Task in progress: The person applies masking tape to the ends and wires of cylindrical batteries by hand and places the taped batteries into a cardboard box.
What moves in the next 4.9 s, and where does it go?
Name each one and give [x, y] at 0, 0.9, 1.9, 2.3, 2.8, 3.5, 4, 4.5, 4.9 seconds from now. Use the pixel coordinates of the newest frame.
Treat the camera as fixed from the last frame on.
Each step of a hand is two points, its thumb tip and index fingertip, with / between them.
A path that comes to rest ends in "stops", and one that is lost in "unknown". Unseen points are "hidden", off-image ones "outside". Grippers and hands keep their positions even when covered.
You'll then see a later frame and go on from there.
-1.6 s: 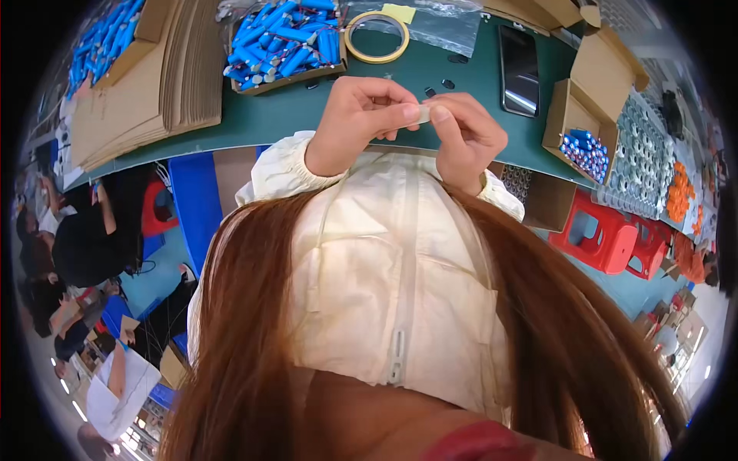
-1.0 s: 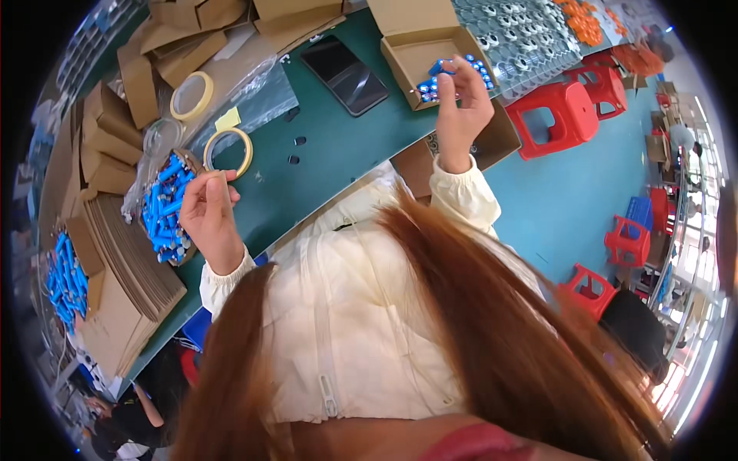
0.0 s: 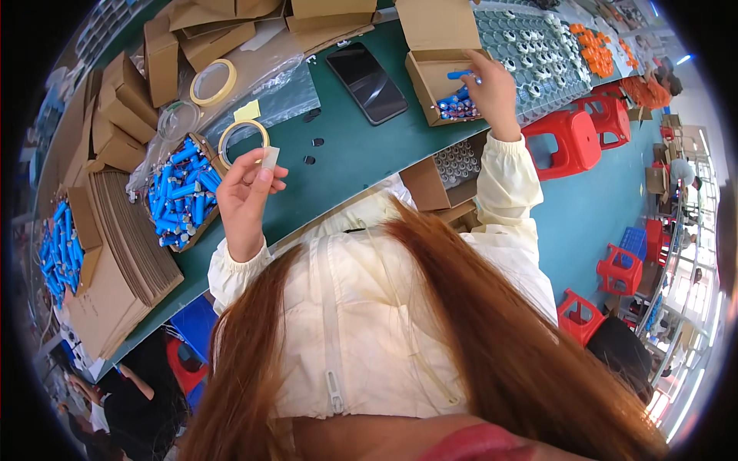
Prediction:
long strip of masking tape: [269, 160] [267, 195] [253, 203] [252, 211] [255, 222] [265, 225] [256, 228] stops
blue cylindrical battery with wires: [460, 75] [304, 196] [285, 203] [284, 204] [285, 211] [300, 213] [287, 206] stops
small piece of masking tape: hidden [308, 144] [292, 192] [293, 194] [296, 203] [312, 205] [297, 197] [297, 195] [290, 188]
left hand: [266, 169]/[267, 152] [306, 213]/[279, 176] [289, 212]/[252, 189] [288, 216]/[251, 198] [288, 221]/[254, 211] [300, 229]/[265, 215] [288, 217]/[259, 220] stops
right hand: [465, 76]/[464, 51] [313, 194]/[302, 142] [321, 220]/[287, 194] [309, 225]/[287, 190] [300, 241]/[288, 188] [331, 245]/[306, 184] [294, 210]/[280, 195] [292, 212]/[278, 185] [291, 200]/[283, 186]

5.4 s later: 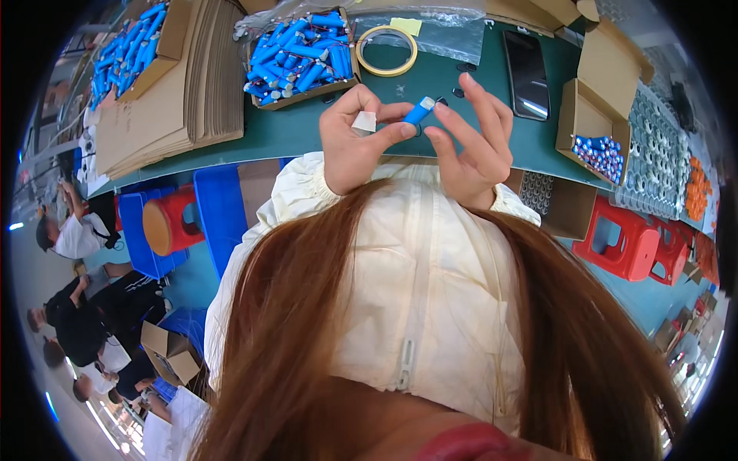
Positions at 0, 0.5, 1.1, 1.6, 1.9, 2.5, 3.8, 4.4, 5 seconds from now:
long strip of masking tape: [364, 122] [365, 121] [270, 78] [279, 57] [294, 63] [382, 103] [402, 122] [413, 126] [426, 126]
blue cylindrical battery with wires: [419, 112] [393, 101] [280, 55] hidden hidden hidden hidden hidden hidden
left hand: [407, 128]/[373, 119] [391, 117]/[366, 121] [282, 65]/[265, 77] [275, 59]/[270, 55] [315, 66]/[294, 60] [386, 110]/[395, 99] [404, 129]/[406, 113] [407, 126]/[405, 133] [420, 124]/[421, 132]
right hand: [421, 125]/[430, 110] [405, 103]/[407, 92] [390, 115]/[380, 99] [398, 109]/[392, 91] [396, 107]/[386, 89] [400, 102]/[398, 88] [425, 117]/[422, 110] [429, 118]/[424, 116] [439, 118]/[438, 117]

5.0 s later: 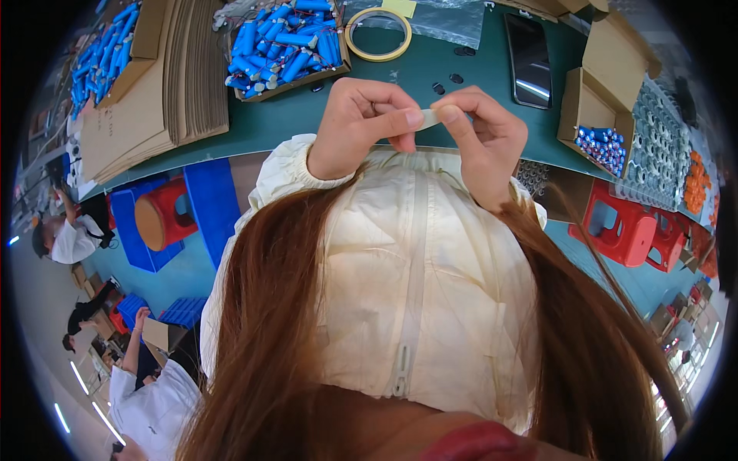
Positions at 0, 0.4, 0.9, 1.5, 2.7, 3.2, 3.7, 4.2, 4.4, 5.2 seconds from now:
long strip of masking tape: [424, 119] [428, 128] [433, 128] [410, 82] [404, 47] [407, 47] [394, 72] [440, 71] [433, 83] [391, 86]
blue cylindrical battery with wires: hidden hidden hidden hidden hidden hidden [632, 140] [541, 112] [478, 103] [409, 99]
small piece of masking tape: hidden hidden hidden hidden hidden hidden hidden [613, 88] [548, 53] [479, 68]
left hand: [417, 116]/[419, 124] [422, 125]/[422, 132] [427, 122]/[429, 131] [401, 85]/[410, 85] [406, 60]/[413, 42] [405, 59]/[413, 40] [399, 51]/[404, 16] [459, 118]/[464, 41] [447, 124]/[463, 56] [404, 118]/[389, 39]
right hand: [438, 110]/[437, 108] [441, 120]/[442, 118] [447, 121]/[451, 119] [600, 126]/[607, 111] [622, 148]/[638, 117] [619, 137]/[621, 104] [642, 143]/[659, 118] [571, 121]/[617, 83] [508, 103]/[543, 45] [436, 106]/[438, 21]

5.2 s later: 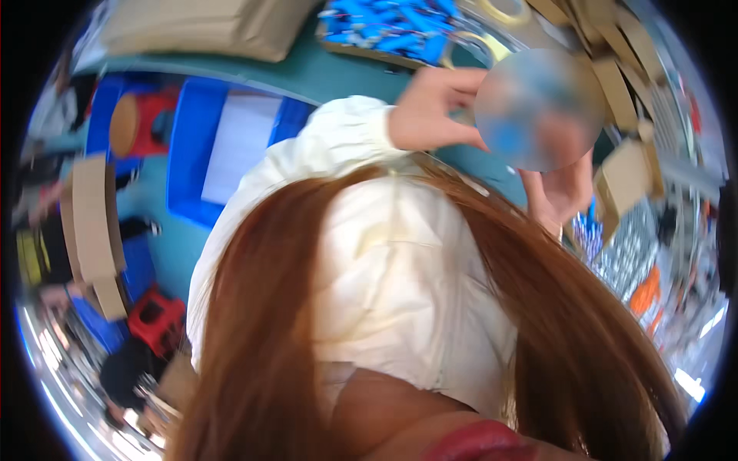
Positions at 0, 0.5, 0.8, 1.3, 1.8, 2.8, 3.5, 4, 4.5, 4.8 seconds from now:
long strip of masking tape: [496, 120] [477, 108] [475, 101] [472, 101] [474, 118] [505, 114] [499, 101] [477, 109] [482, 103] [489, 105]
blue cylindrical battery with wires: [505, 141] [503, 139] [503, 133] [498, 137] [499, 155] [499, 147] [491, 134] [489, 124] [503, 127] [507, 127]
small piece of masking tape: [571, 155] [536, 145] [533, 143] [516, 147] [519, 168] hidden hidden hidden hidden hidden
left hand: [486, 150]/[518, 86] [483, 150]/[513, 79] [480, 144]/[509, 70] [482, 142]/[507, 66] [481, 154]/[505, 91] [492, 155]/[514, 122] [485, 143]/[510, 99] [491, 136]/[510, 82] [501, 139]/[512, 74] [503, 146]/[516, 81]
right hand: [522, 158]/[571, 108] [558, 215]/[538, 130] [564, 213]/[528, 133] [521, 190]/[522, 139] [524, 178]/[526, 153] [519, 159]/[525, 145] [513, 137]/[505, 116] [500, 128]/[507, 110] [516, 133]/[528, 114] [522, 133]/[527, 114]

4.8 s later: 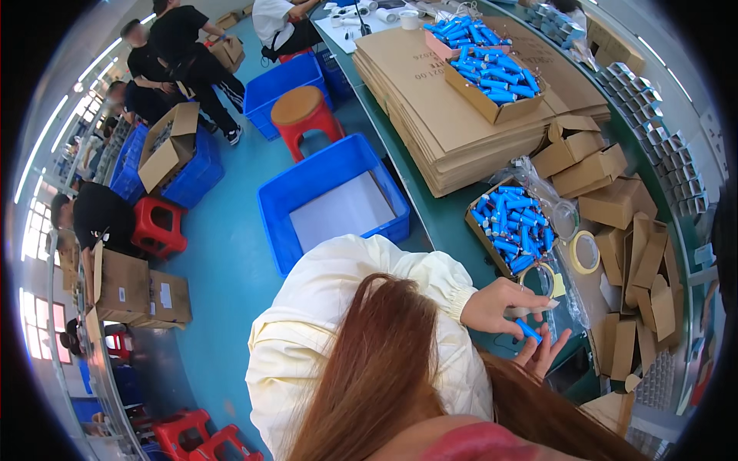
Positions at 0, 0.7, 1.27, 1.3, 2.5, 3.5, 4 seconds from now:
long strip of masking tape: [526, 310] [533, 317] [515, 294] [513, 288] [548, 201] [491, 233] [519, 250]
blue cylindrical battery with wires: [528, 331] [537, 340] [521, 318] [520, 312] hidden hidden hidden
left hand: [518, 340]/[550, 302] [525, 346]/[559, 309] [509, 321]/[537, 284] [509, 315]/[536, 277] [546, 221]/[564, 187] [530, 199]/[539, 161] [517, 267]/[545, 244]
right hand: [535, 341]/[546, 330] [542, 353]/[546, 352] [530, 334]/[529, 330] [530, 335]/[528, 330] [521, 336]/[518, 331] [525, 327]/[526, 323] [523, 318]/[534, 310]

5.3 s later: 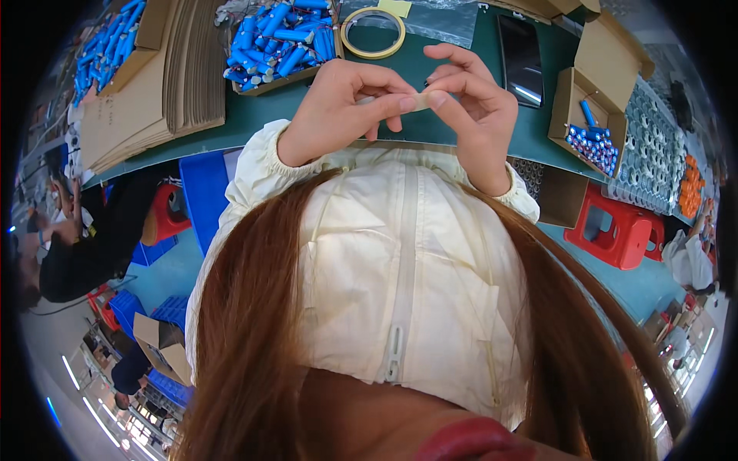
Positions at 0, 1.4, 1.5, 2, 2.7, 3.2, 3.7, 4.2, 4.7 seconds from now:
long strip of masking tape: [415, 103] [416, 132] [416, 141] [366, 131] [418, 114] [419, 75] [365, 43] [398, 61] [395, 63]
blue cylindrical battery with wires: [587, 113] [587, 113] [587, 113] [587, 113] hidden hidden [547, 94] [469, 109] [451, 97]
small piece of masking tape: hidden hidden hidden [550, 108] hidden hidden [659, 90] [555, 54] [532, 49]
left hand: [411, 105]/[413, 103] [406, 130]/[408, 131] [403, 138]/[405, 138] [362, 99]/[382, 80] [394, 142]/[425, 73] [394, 126]/[376, 30] [431, 116]/[339, 19] [452, 128]/[369, 35] [444, 112]/[355, 29]
right hand: [431, 95]/[428, 91] [432, 125]/[407, 139] [429, 135]/[405, 148] [560, 119]/[549, 111] [585, 99]/[620, 79] [588, 92]/[618, 67] [580, 86]/[646, 89] [503, 84]/[546, 57] [482, 82]/[527, 55]

